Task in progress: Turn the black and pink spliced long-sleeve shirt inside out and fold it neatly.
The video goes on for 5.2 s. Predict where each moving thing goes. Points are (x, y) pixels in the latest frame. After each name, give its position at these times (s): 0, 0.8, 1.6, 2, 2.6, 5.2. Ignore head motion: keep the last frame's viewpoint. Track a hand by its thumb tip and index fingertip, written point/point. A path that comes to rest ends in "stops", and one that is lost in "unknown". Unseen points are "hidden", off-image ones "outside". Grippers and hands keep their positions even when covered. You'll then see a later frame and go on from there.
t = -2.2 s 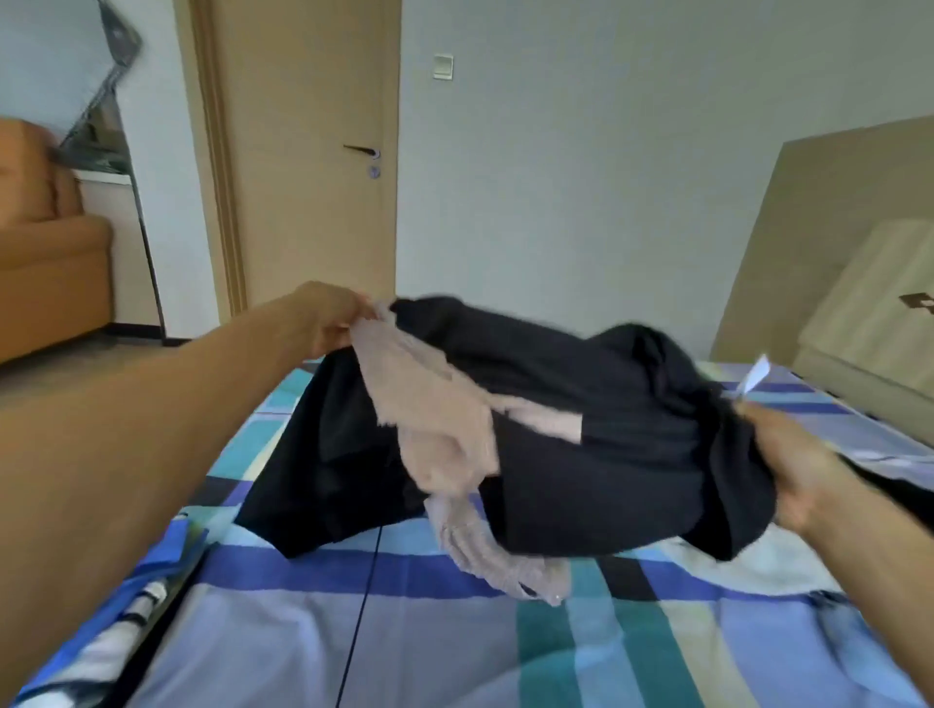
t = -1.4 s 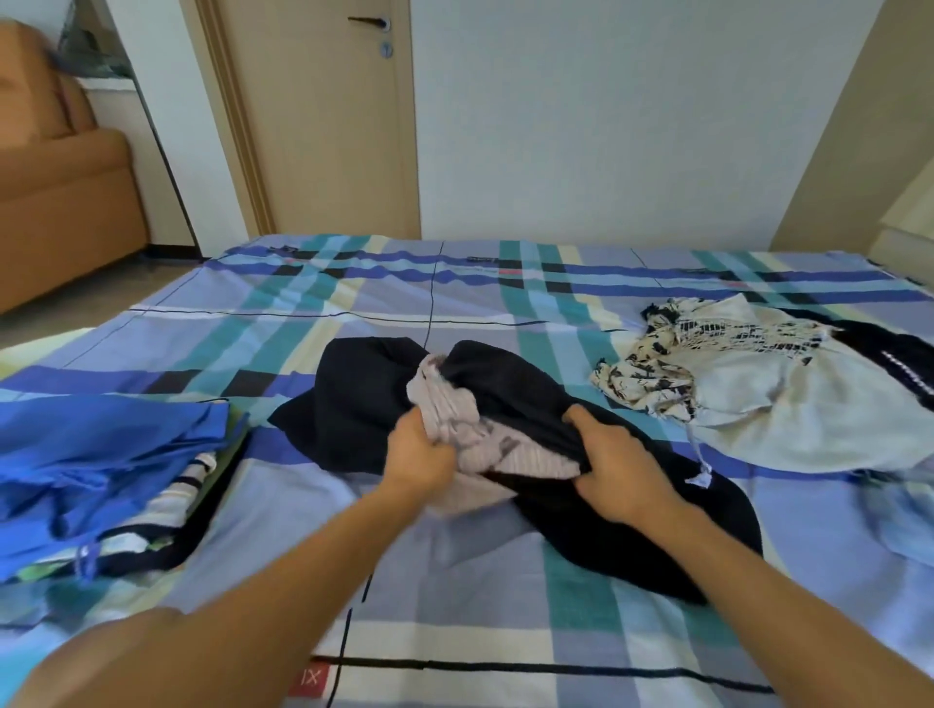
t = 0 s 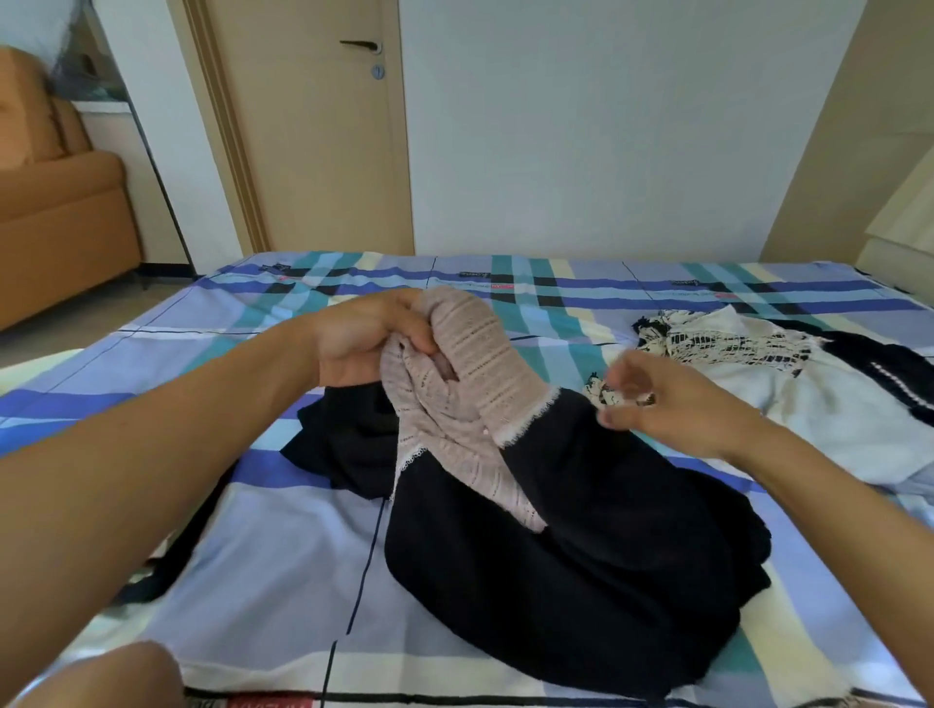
black and pink long-sleeve shirt: (547, 504) (472, 331) (508, 475) (496, 498) (481, 508) (562, 477)
left hand: (439, 351)/(464, 340) (400, 200)/(359, 169) (354, 384)/(368, 370) (445, 504)/(440, 477) (417, 549)/(464, 543) (625, 461)/(616, 470)
right hand: (596, 418)/(606, 396) (582, 224)/(610, 183) (476, 478)/(506, 457) (508, 503)/(506, 452) (600, 455)/(584, 456) (654, 369)/(623, 340)

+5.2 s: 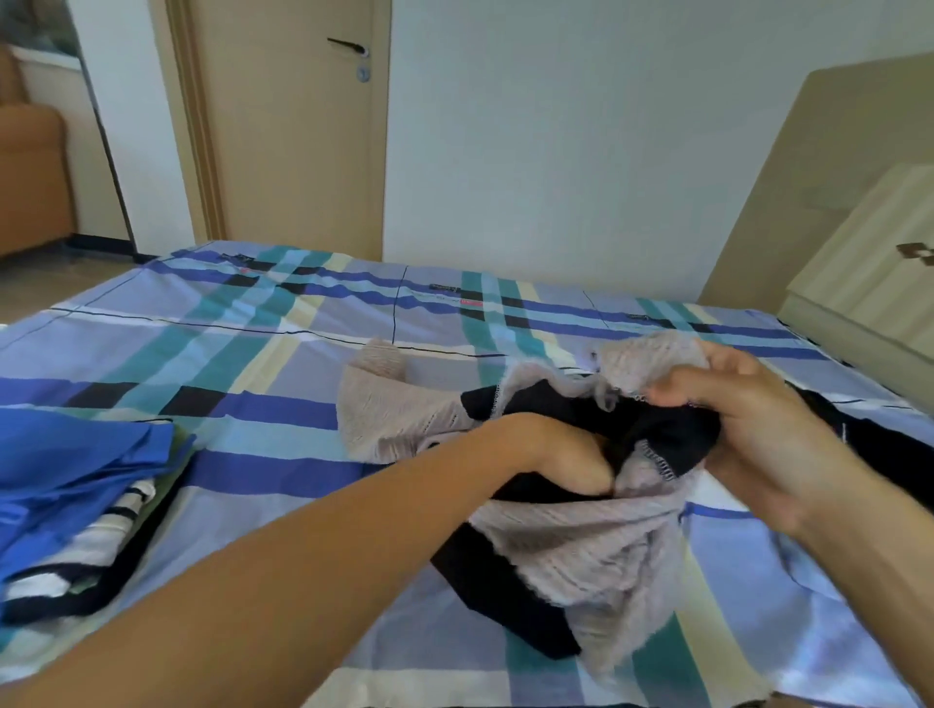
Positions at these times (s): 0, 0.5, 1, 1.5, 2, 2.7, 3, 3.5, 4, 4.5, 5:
black and pink long-sleeve shirt: (547, 496) (576, 501) (612, 421) outside (627, 59) (500, 130) outside (617, 46) (492, 449) (472, 395) outside
left hand: (598, 484)/(588, 491) (586, 470)/(556, 428) (507, 207)/(512, 217) outside outside outside outside outside (375, 228)/(376, 219) (351, 208)/(307, 202) unknown
right hand: (648, 405)/(617, 375) (682, 416)/(660, 387) (794, 316)/(803, 298) outside outside (519, 107)/(534, 137) outside outside (633, 373)/(618, 344) (581, 322)/(595, 303) outside

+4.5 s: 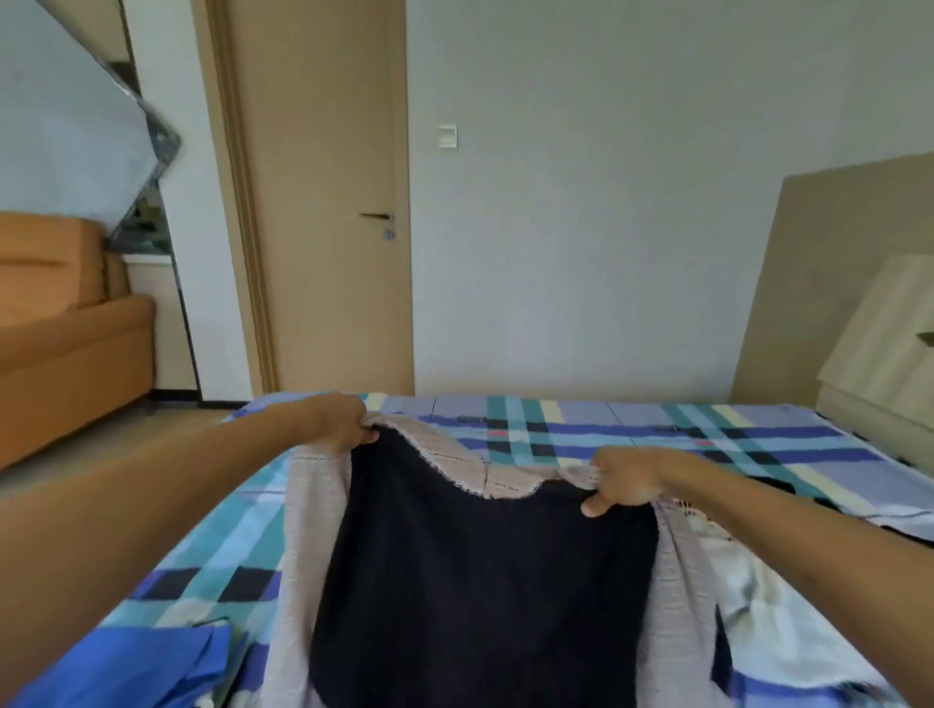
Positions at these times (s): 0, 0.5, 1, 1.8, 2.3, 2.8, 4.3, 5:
black and pink long-sleeve shirt: (489, 599) (578, 81) (520, 155) (502, 544) outside outside outside outside
left hand: (378, 431)/(344, 438) outside outside (379, 358)/(393, 311) (409, 588)/(385, 592) (448, 659)/(452, 696) (473, 678)/(466, 689) (451, 569)/(422, 587)
right hand: (581, 514)/(595, 484) outside outside (621, 368)/(599, 347) (630, 645)/(585, 620) outside/(511, 691) (508, 609)/(478, 646) (520, 665)/(513, 623)

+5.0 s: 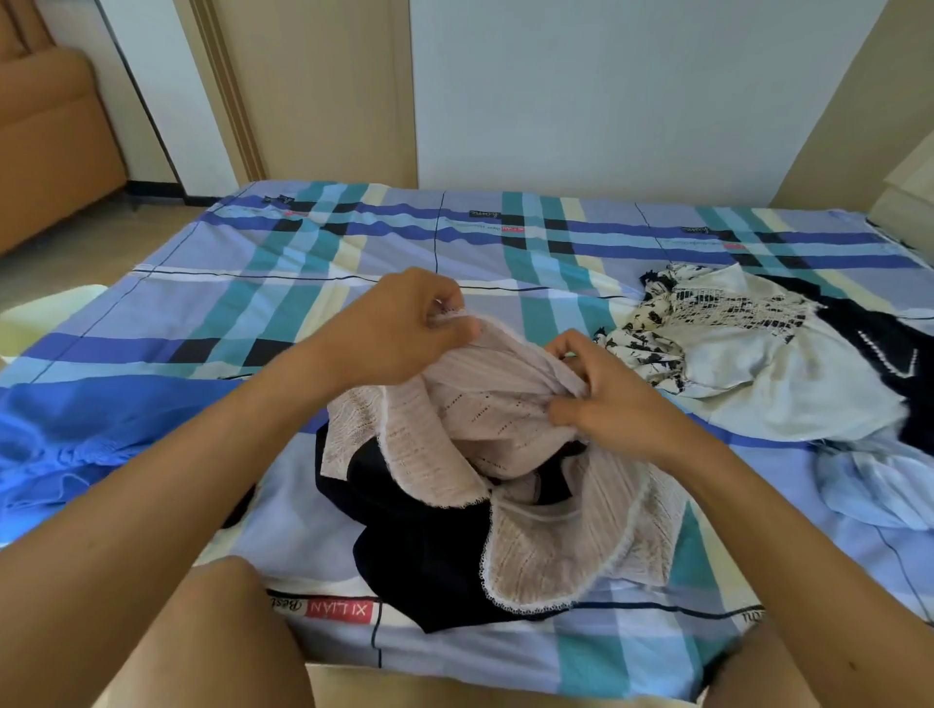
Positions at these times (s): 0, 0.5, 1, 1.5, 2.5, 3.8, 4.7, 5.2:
black and pink long-sleeve shirt: (489, 482) (489, 481) (502, 446) (493, 409) (456, 363) (520, 66) (485, 346) (486, 355)
left hand: (478, 320)/(446, 337) (361, 510)/(388, 461) (406, 314)/(376, 285) (358, 191)/(328, 216) (287, 275)/(300, 244) outside (450, 448)/(460, 383) (401, 415)/(424, 396)
right hand: (542, 410)/(539, 375) (598, 581)/(579, 492) (704, 285)/(678, 260) (724, 225)/(711, 200) (602, 286)/(614, 243) outside (559, 459)/(543, 369) (566, 414)/(521, 377)

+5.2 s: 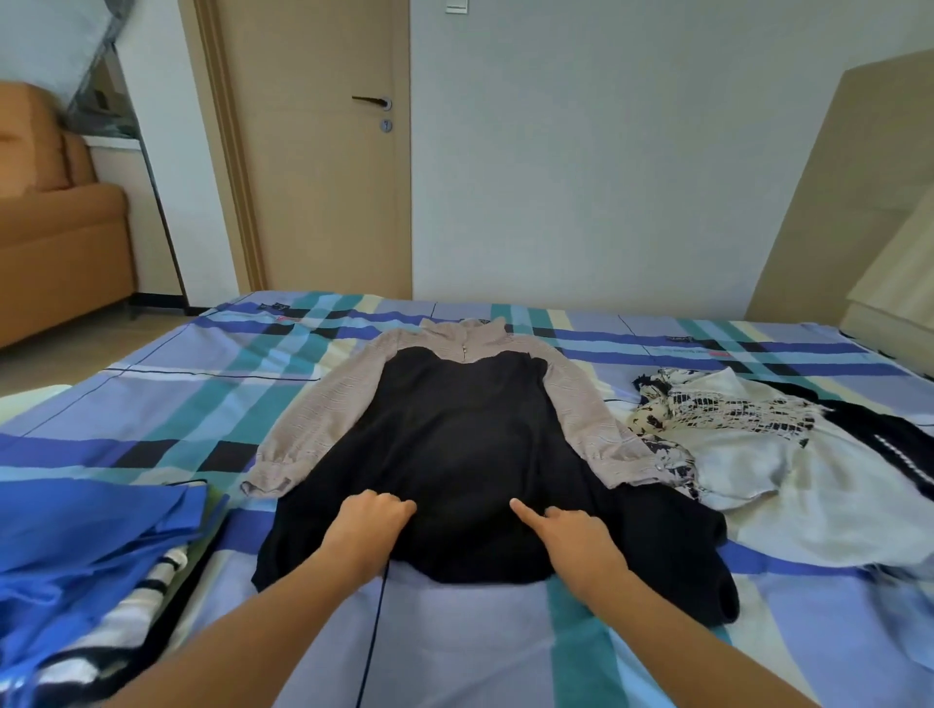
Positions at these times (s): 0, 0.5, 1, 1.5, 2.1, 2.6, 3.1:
black and pink long-sleeve shirt: (474, 460) (467, 568) (496, 576) (500, 532) (549, 519) (581, 513) (573, 514)
left hand: (373, 534)/(402, 509) outside (443, 674)/(487, 619) (541, 566)/(544, 546) (654, 428)/(631, 423) (780, 487)/(763, 449) (785, 412)/(772, 413)
right hand: (569, 532)/(514, 486) outside (607, 547)/(601, 511) (645, 451)/(639, 438) (933, 383)/(927, 371) (911, 481)/(918, 480) (834, 392)/(845, 376)

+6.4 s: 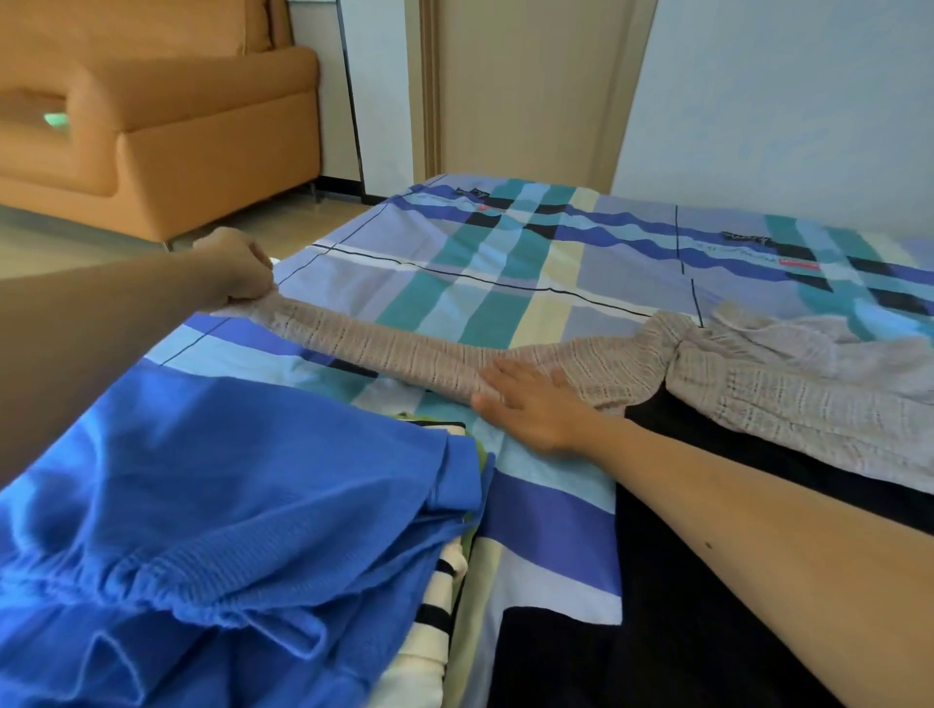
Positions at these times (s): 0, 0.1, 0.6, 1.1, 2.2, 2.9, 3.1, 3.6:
black and pink long-sleeve shirt: (759, 526) (761, 528) (803, 572) (805, 604) (810, 590) (832, 651) outside outside
left hand: (270, 278)/(271, 275) (286, 269)/(292, 261) (784, 157)/(794, 142) (755, 427)/(729, 391) (733, 411)/(703, 362) (758, 332)/(777, 318) (771, 451)/(783, 438) outside/(647, 575)
right hand: (473, 394)/(485, 359) (476, 390)/(488, 353) (760, 223)/(775, 213) outside outside outside outside outside

